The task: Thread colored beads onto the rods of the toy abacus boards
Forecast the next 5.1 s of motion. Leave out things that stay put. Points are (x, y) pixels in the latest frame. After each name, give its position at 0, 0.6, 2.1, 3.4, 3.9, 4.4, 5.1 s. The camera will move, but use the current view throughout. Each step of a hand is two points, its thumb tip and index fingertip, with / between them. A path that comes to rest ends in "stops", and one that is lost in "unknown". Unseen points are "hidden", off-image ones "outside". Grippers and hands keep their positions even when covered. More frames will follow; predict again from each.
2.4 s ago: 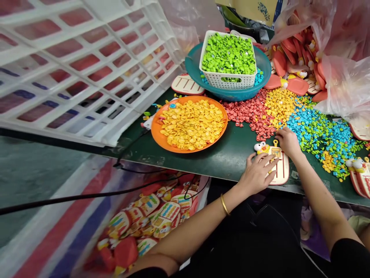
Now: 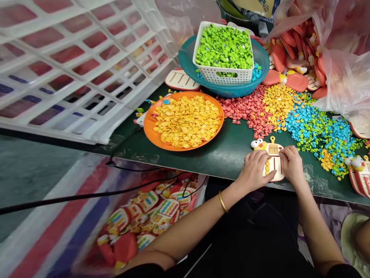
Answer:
left hand: (275, 171)/(271, 159) (276, 170)/(282, 156) (278, 172)/(282, 156) (282, 174)/(284, 157) (286, 173)/(282, 157) (285, 168)/(284, 154) (286, 169)/(289, 161)
right hand: (280, 154)/(276, 155) (285, 140)/(282, 140) (295, 137)/(292, 138) (295, 149)/(292, 148) (289, 153)/(284, 152) (287, 149)/(284, 149) (292, 149)/(289, 149)

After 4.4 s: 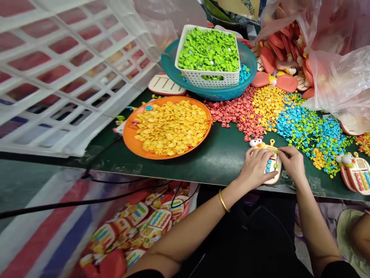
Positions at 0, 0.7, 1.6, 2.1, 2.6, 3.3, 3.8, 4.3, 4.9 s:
red and cream chicken abacus board: (268, 163) (269, 162) (269, 160) (269, 161) (268, 160) (269, 161) (268, 162) (275, 170) (272, 175)
left hand: (277, 171)/(276, 156) (279, 171)/(282, 163) (282, 175)/(277, 145) (282, 177)/(279, 156) (281, 175)/(281, 150) (267, 159)/(255, 139) (267, 157)/(252, 137) (277, 168)/(263, 141) (274, 186)/(254, 151)
right hand: (279, 151)/(276, 151) (284, 151)/(281, 151) (278, 147)/(277, 150) (286, 144)/(284, 145) (286, 155)/(281, 153) (305, 164)/(299, 160) (300, 164)/(300, 165) (293, 167)/(290, 165) (290, 170)/(286, 166)

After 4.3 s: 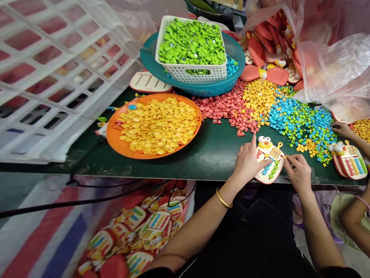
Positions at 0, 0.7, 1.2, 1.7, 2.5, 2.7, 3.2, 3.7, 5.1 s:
red and cream chicken abacus board: (276, 75) (276, 75) (276, 75) (294, 91) (258, 159) (258, 160) (262, 159) (261, 160) (259, 160)
left hand: (270, 162)/(256, 135) (267, 178)/(246, 146) unknown

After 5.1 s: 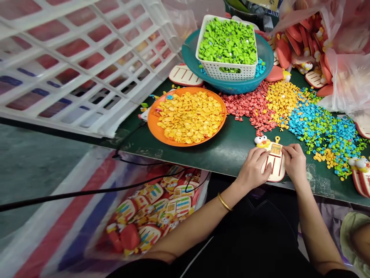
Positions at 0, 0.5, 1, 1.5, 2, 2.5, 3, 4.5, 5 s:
left hand: (271, 164)/(271, 152) (269, 163)/(268, 157) (272, 166)/(277, 157) (266, 160)/(271, 152) (270, 163)/(276, 154) (265, 159)/(269, 149) (269, 161)/(273, 152) (271, 162)/(269, 158) (273, 163)/(267, 159)
right hand: (285, 149)/(280, 149) (270, 129)/(271, 130) (286, 151)/(281, 152) (281, 127)/(281, 129) (282, 149)/(276, 148) (285, 127)/(283, 126) (279, 141)/(276, 142) (279, 139)/(279, 139) (282, 152)/(276, 148)

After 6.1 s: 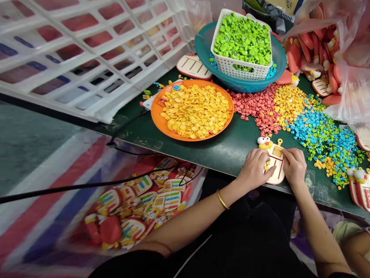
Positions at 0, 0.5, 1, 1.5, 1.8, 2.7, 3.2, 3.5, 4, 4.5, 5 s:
red and cream chicken abacus board: (273, 163) (273, 163) (274, 161) (277, 163) (278, 162) (278, 162) (279, 161) stops
left hand: (275, 167)/(270, 163) (275, 166)/(270, 163) (274, 166)/(274, 160) (279, 166)/(277, 162) (278, 166)/(285, 156) (280, 165)/(280, 160) (279, 163)/(287, 151) (282, 167)/(291, 160) (283, 168)/(288, 162) (284, 171)/(294, 165) (286, 171)/(283, 161)
right hand: (287, 155)/(280, 151) (274, 146)/(271, 145) (287, 150)/(286, 151) (287, 160)/(280, 158) (301, 142)/(298, 140) (289, 152)/(283, 147) (298, 146)/(294, 142) (299, 143)/(297, 144) (288, 160)/(283, 160) (296, 146)/(293, 145) (291, 143)/(288, 143)

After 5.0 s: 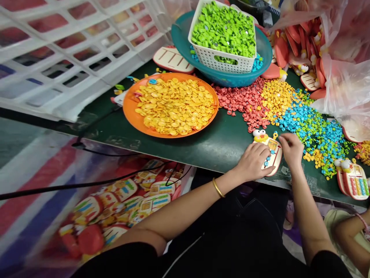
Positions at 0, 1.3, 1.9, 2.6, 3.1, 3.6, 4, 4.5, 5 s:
left hand: (275, 167)/(272, 156) (278, 164)/(279, 154) (278, 164)/(277, 156) (279, 168)/(283, 149) (282, 172)/(283, 155) (282, 173)/(284, 153) (282, 172)/(283, 143) (286, 166)/(284, 156) (294, 169)/(294, 177)
right hand: (278, 138)/(276, 138) (286, 145)/(283, 144) (299, 147)/(298, 147) (283, 147)/(279, 147) (294, 141)/(292, 142) (303, 144)/(301, 143) (282, 148)/(278, 149) (305, 161)/(303, 162) (297, 173)/(293, 172)

